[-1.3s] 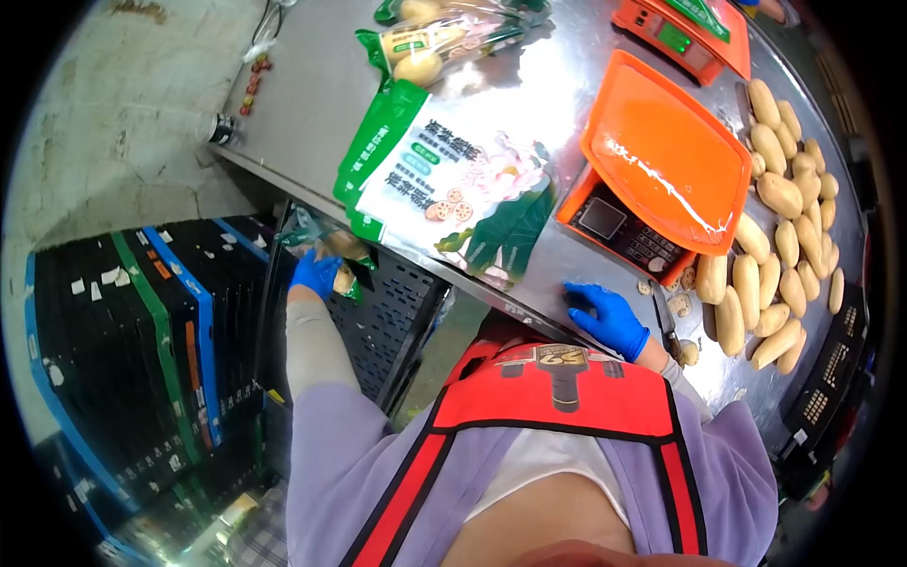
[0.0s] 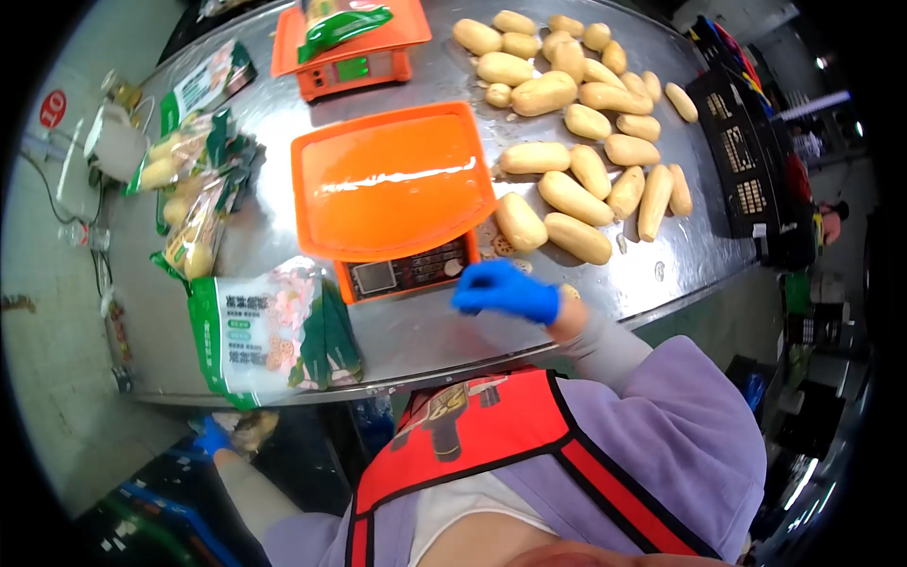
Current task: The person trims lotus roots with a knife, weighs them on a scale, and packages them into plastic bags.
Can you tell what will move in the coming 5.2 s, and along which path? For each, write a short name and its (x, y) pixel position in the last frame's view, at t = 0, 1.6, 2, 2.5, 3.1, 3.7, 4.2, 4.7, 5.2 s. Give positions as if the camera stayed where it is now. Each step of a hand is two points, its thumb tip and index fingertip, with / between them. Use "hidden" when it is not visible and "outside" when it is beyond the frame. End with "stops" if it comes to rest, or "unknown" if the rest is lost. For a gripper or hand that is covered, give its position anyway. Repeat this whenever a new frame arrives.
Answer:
large thick lotus root: (544, 94) (579, 114) (398, 168) (411, 165) (411, 165) (385, 212) (331, 271) (343, 260) (348, 348)
green-and-white printed plastic bag: (272, 333) (272, 333) (272, 333) (272, 333) (272, 333) (268, 333) (255, 364) (257, 350) (256, 346)
left hand: (205, 415)/(201, 430) (212, 436)/(212, 444) (208, 441)/(198, 452) (212, 403)/(189, 414) (328, 355)/(290, 344) (304, 349)/(302, 348) (430, 379)/(398, 341) (320, 354)/(311, 351) (305, 356)/(308, 360)
right hand: (465, 301)/(465, 299) (584, 148)/(584, 107) (429, 199)/(399, 141) (635, 182)/(635, 181) (508, 199)/(505, 158) (430, 196)/(388, 222) (363, 271)/(337, 275) (374, 259)/(336, 276) (367, 369)/(346, 349)

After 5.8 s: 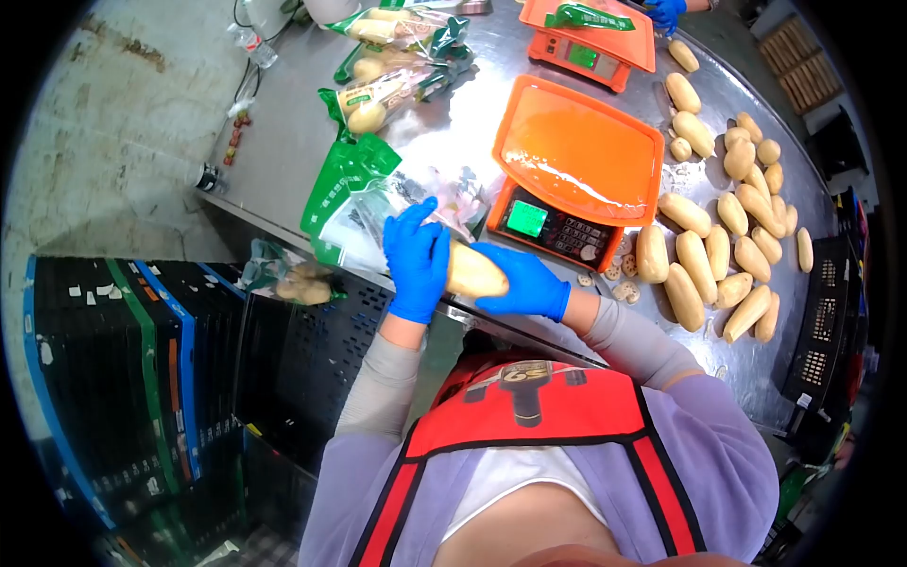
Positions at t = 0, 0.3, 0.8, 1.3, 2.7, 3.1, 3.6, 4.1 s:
large thick lotus root: (462, 268) (468, 235) (449, 216) (425, 218) (297, 299) (300, 291) (303, 309) (303, 309)
green-and-white printed plastic bag: (394, 210) (410, 190) (425, 192) (409, 206) (279, 292) (283, 284) (295, 293) (295, 293)
left hand: (449, 238)/(445, 230) (461, 256)/(457, 247) (473, 284)/(464, 260) (419, 233)/(424, 216) (311, 313)/(305, 308) (301, 294)/(293, 287) (264, 247)/(246, 237) (351, 206)/(317, 177)
right hand: (481, 302)/(476, 247) (503, 235)/(474, 236) (482, 239)/(463, 229) (452, 276)/(440, 256) (496, 279)/(493, 264) (534, 291)/(535, 273) (699, 287)/(703, 275) (740, 261)/(751, 235)

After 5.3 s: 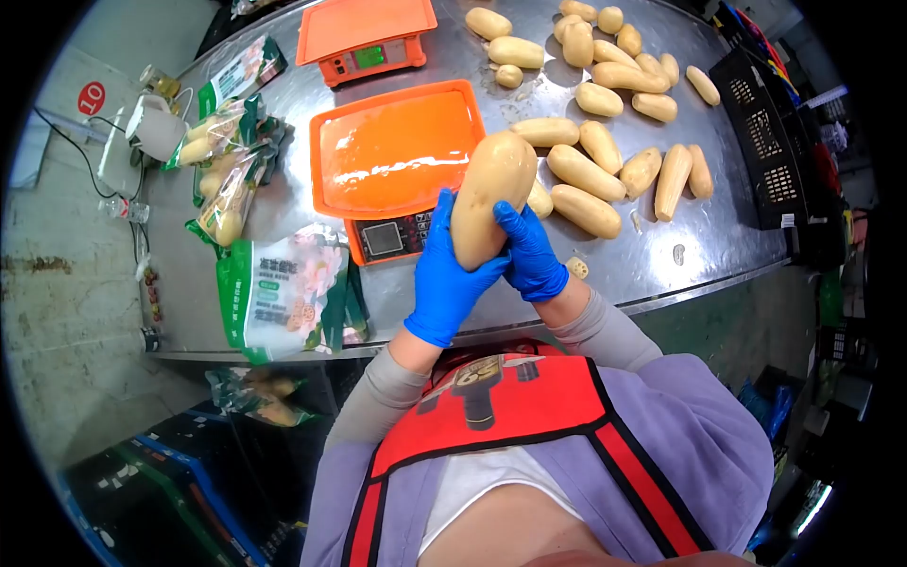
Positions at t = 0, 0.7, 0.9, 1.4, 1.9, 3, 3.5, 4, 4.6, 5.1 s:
tapered speckled lotus root: (492, 198) (399, 140) (404, 136) (406, 136) (406, 136) (509, 210) (524, 216) (530, 217) (526, 213) (553, 242)
wooden-handled knife: (525, 267) (525, 267) (525, 267) (525, 267) (525, 267) (574, 246) (596, 197) (564, 232) (564, 274) (561, 278)
left hand: (508, 253)/(453, 195) (476, 306)/(474, 300) (470, 317)/(470, 306) (458, 317)/(459, 282) (409, 208)/(400, 153) (535, 239)/(522, 173) (547, 247)/(532, 183) (555, 244)/(542, 185) (555, 252)/(557, 181) (572, 205)/(558, 159)
right hand: (497, 204)/(482, 181) (384, 134)/(392, 112) (409, 114)/(411, 94) (565, 139)/(565, 124) (510, 252)/(513, 234) (592, 262)/(596, 236) (600, 233)/(605, 213) (588, 241)/(591, 227) (574, 281)/(578, 278) (584, 285)/(585, 227)

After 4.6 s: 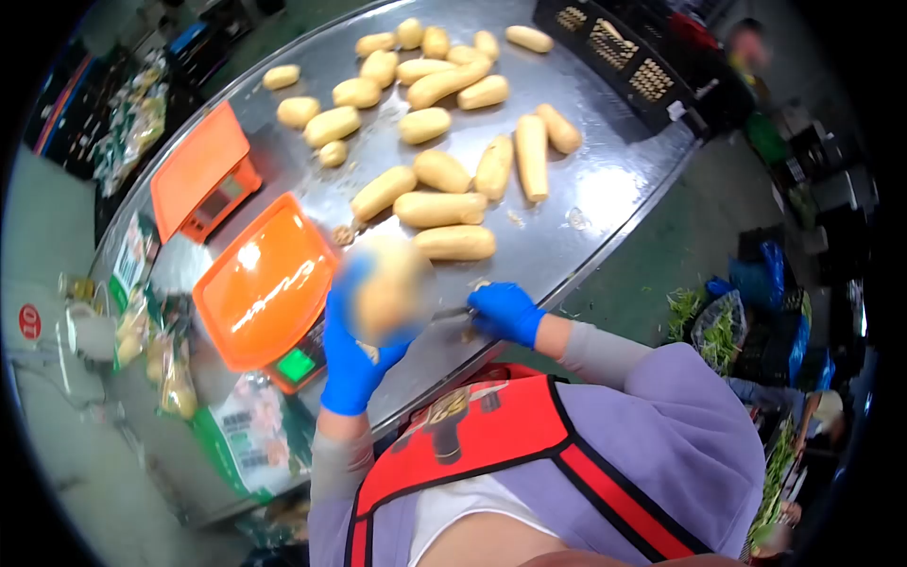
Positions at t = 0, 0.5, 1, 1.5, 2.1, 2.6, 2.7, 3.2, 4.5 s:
tapered speckled lotus root: (385, 291) (428, 299) (461, 247) (441, 249) (374, 224) (240, 280) (239, 280) (257, 287) (257, 287)
long curved lotus root: (448, 82) (448, 82) (448, 82) (448, 82) (448, 82) (448, 82) (448, 82) (448, 82) (384, 81)
left hand: (410, 325)/(371, 268) (393, 284)/(370, 239) (428, 301)/(415, 241) (452, 302)/(428, 261) (408, 340)/(402, 319) (272, 424)/(253, 418) (274, 431)/(255, 427) (282, 432)/(261, 426) (283, 433)/(262, 426)
right hand: (475, 314)/(478, 308) (457, 337)/(438, 277) (488, 279)/(482, 217) (451, 288)/(441, 213) (365, 260)/(368, 178) (226, 302)/(226, 246) (224, 297)/(224, 244) (455, 131)/(456, 114) (379, 95)/(384, 59)

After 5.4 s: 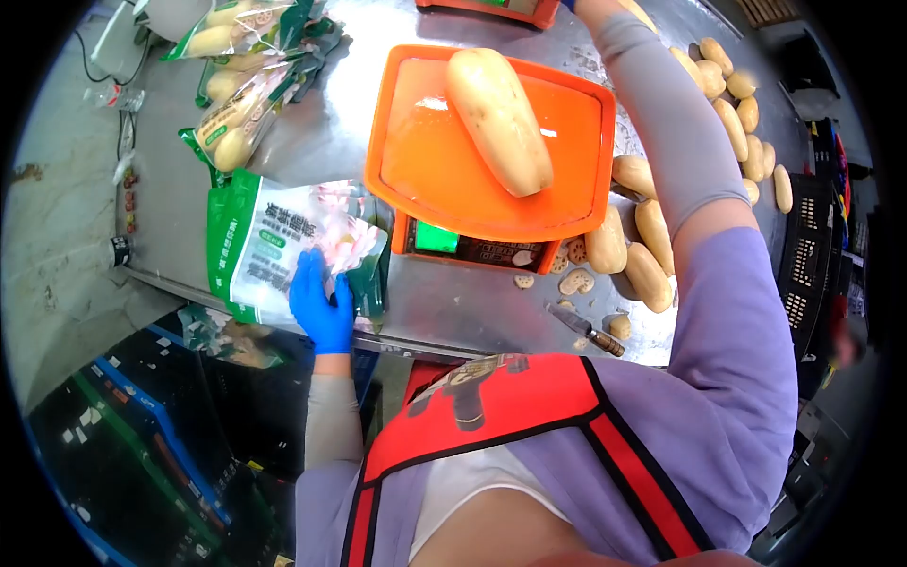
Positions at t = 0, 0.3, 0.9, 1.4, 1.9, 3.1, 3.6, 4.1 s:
short plump lotus root: (702, 165) (702, 165) (702, 165) (701, 158) (675, 148) (569, 137) (579, 138) (602, 142)
left hand: (339, 277)/(316, 251) (340, 278)/(318, 252) (338, 277)/(318, 254) (337, 278)/(318, 255) (338, 277)/(319, 255) (365, 309)/(337, 276) (368, 316)/(346, 291) (339, 307)/(337, 299)
right hand: outside (538, 113)/(557, 49) (612, 201)/(640, 157) (695, 170)/(712, 145) (678, 164)/(685, 134) (612, 202)/(624, 172) (583, 202)/(588, 207) (631, 231)/(633, 233)

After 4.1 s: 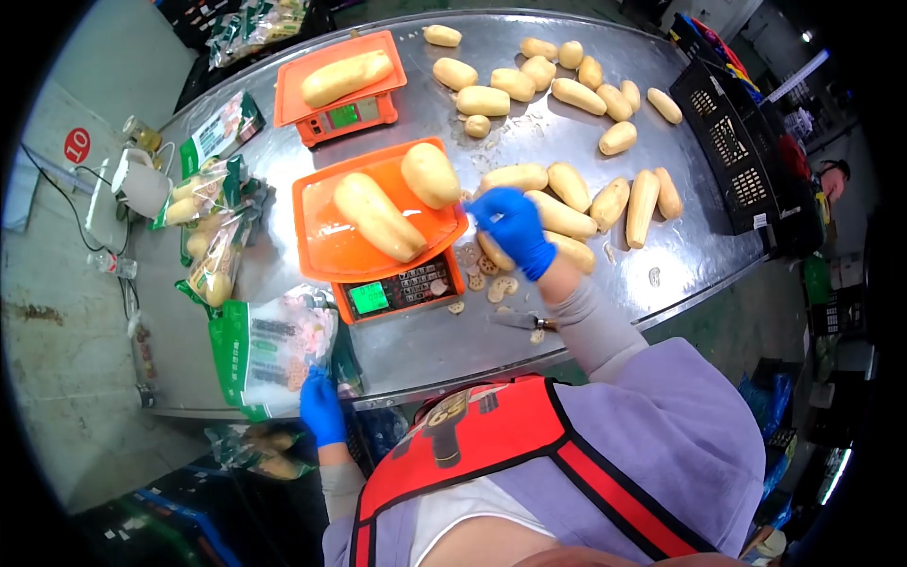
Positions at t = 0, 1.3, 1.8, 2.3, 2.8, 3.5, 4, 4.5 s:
tapered speckled lotus root: (380, 217) (374, 212) (353, 349) (354, 363) (357, 364) (361, 355) (420, 353) (451, 324)
green-and-white printed plastic bag: (281, 352) (283, 355) (275, 355) (272, 360) (278, 358) (300, 354) (285, 353) (289, 354)
left hand: (325, 383)/(321, 377) (331, 381)/(324, 377) (317, 375)/(317, 374) (311, 374)/(303, 365) (321, 377)/(314, 367) (348, 373)/(347, 368) (300, 373)/(295, 367) (310, 366)/(301, 360)
right hand: (466, 212)/(476, 214) (387, 255)/(390, 192) (385, 364)/(362, 319) (386, 387)/(365, 333) (390, 391)/(370, 334) (368, 371)/(358, 336) (449, 377)/(425, 335) (474, 344)/(462, 313)

